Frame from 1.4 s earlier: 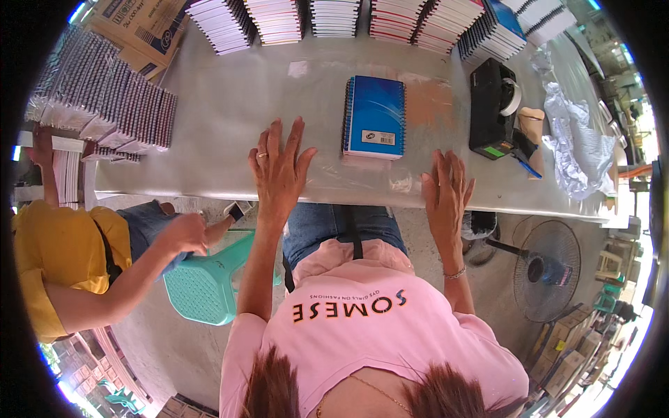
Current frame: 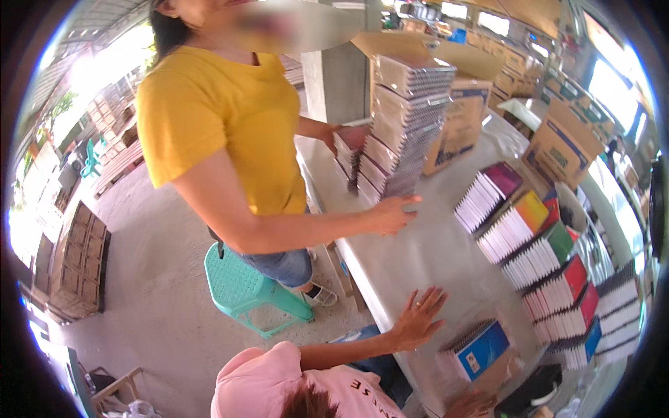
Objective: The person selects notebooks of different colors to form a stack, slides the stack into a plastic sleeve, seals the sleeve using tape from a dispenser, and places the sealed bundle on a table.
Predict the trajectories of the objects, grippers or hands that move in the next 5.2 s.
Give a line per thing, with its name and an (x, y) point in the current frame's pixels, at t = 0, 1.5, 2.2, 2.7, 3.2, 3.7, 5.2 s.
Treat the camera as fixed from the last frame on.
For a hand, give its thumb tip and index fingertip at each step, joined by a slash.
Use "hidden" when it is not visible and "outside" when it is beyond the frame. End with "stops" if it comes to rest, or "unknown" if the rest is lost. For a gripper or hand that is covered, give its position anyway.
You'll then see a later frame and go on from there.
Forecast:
left hand: (442, 323)/(446, 296) (439, 327)/(456, 305) (441, 327)/(451, 296) (443, 326)/(450, 296) (445, 327)/(454, 297) (443, 325)/(451, 296) (431, 345)/(448, 329)
right hand: (466, 389)/(491, 391) (475, 387)/(493, 392) (474, 385)/(493, 393) (478, 384)/(497, 392) (475, 390)/(494, 397) (473, 384)/(490, 393) (447, 395)/(459, 390)

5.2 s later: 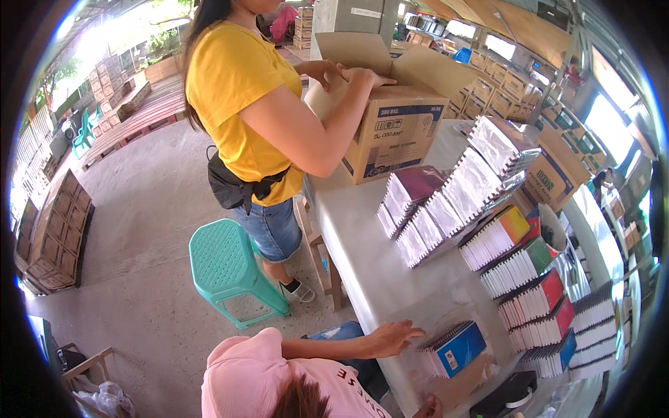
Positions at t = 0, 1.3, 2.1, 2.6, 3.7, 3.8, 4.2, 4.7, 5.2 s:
clear plastic wrapping sheet: (447, 353) (453, 355) (447, 356) (448, 358) (451, 347) (451, 350) (450, 346) (451, 345) (453, 341)
left hand: (410, 344)/(428, 330) (406, 326)/(415, 325) (401, 338)/(404, 333) (414, 313)/(418, 317) (422, 347)/(427, 340) (421, 351)/(427, 341) (419, 353)/(427, 340) (443, 321)/(443, 286) (445, 319)/(445, 296)
right hand: (423, 396)/(434, 392) (457, 410)/(455, 405) (438, 407)/(439, 407) (457, 403)/(456, 406) (431, 376)/(443, 376) (430, 377)/(444, 379) (437, 379)/(442, 383) (468, 389)/(472, 388) (471, 387)/(480, 380)

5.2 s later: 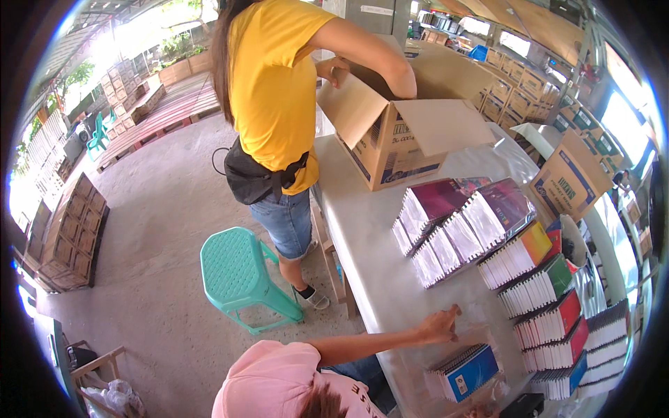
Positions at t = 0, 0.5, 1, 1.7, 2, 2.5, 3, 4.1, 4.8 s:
clear plastic wrapping sheet: (464, 361) (461, 364) (462, 366) (464, 370) (463, 372) (461, 371) (461, 372) (461, 381) (452, 373)
left hand: (458, 338)/(459, 313) (471, 339)/(469, 340) (471, 343)/(474, 332) (486, 344)/(479, 340) (486, 352)/(481, 351) (481, 361)/(478, 358) (477, 365)/(478, 360) (460, 375)/(479, 366) (450, 384)/(482, 359)
right hand: (479, 404)/(488, 398) (477, 405)/(483, 396) (495, 392)/(488, 392) (493, 390)/(489, 390) (490, 381)/(489, 379) (486, 373)/(484, 376) (486, 370)/(487, 370) (486, 378)/(486, 378) (480, 373)/(478, 376)

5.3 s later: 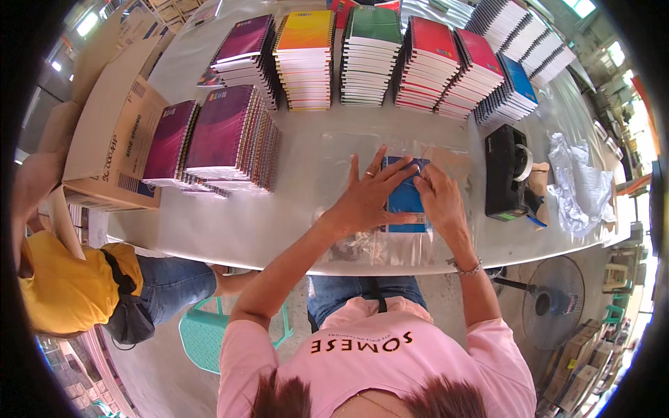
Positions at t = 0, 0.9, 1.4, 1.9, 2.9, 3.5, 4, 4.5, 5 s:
clear plastic wrapping sheet: (399, 203) (407, 206) (406, 210) (403, 203) (406, 202) (406, 199) (406, 203) (406, 208) (406, 187)
right hand: (420, 178)/(423, 181) (415, 209)/(413, 171) (413, 208)/(413, 163) (507, 176)/(513, 165) (525, 192)/(528, 190) (515, 226)/(514, 229) (411, 189)/(416, 187) (402, 184)/(418, 181) (428, 170)/(429, 160)

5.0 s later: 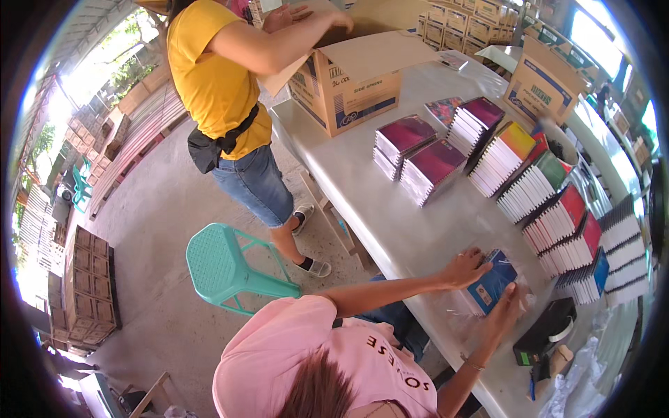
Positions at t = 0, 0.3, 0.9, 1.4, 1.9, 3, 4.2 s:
stack of spiral notebooks with blue cover: (488, 283) (490, 287) (488, 290) (489, 293) (498, 296) (497, 289) (497, 288)
clear plastic wrapping sheet: (486, 285) (490, 287) (488, 290) (489, 293) (498, 296) (499, 286) (496, 289)
left hand: (489, 269)/(481, 251) (498, 276)/(491, 256) (487, 296)/(511, 250) (501, 302)/(509, 290) (503, 317)/(528, 275) (481, 294)/(493, 279) (500, 274)/(505, 272)
right hand: (508, 286)/(511, 283) (504, 298)/(517, 287) (501, 306)/(534, 286) (523, 312)/(530, 300) (538, 312)/(555, 297) (486, 303)/(503, 288) (492, 297)/(510, 270)

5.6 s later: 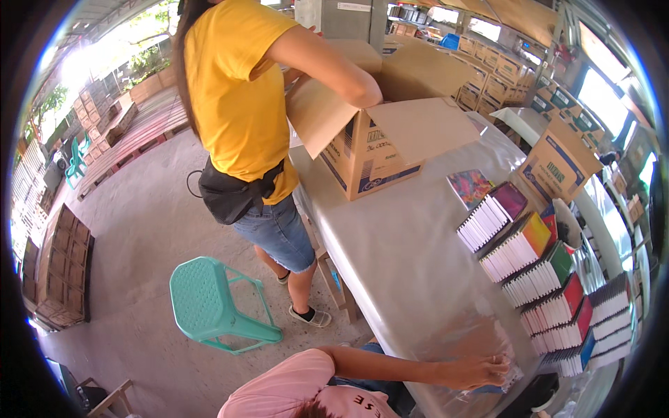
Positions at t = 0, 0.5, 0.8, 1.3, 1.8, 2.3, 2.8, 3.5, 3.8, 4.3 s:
left hand: (482, 385)/(493, 380) (473, 382)/(488, 381) (482, 378)/(490, 378) (483, 377)/(487, 376) (480, 383)/(507, 375) (499, 374)/(528, 340) (478, 376)/(506, 347) (524, 353)/(535, 332) (527, 342)/(541, 313) (508, 362)/(511, 338)
right hand: (519, 413)/(520, 412) outside (501, 406)/(491, 406) (499, 380)/(488, 384) (489, 381)/(477, 389) (472, 377)/(477, 362) (483, 385)/(516, 361) (546, 367)/(557, 355) (538, 358)/(550, 341) (498, 359)/(501, 344)

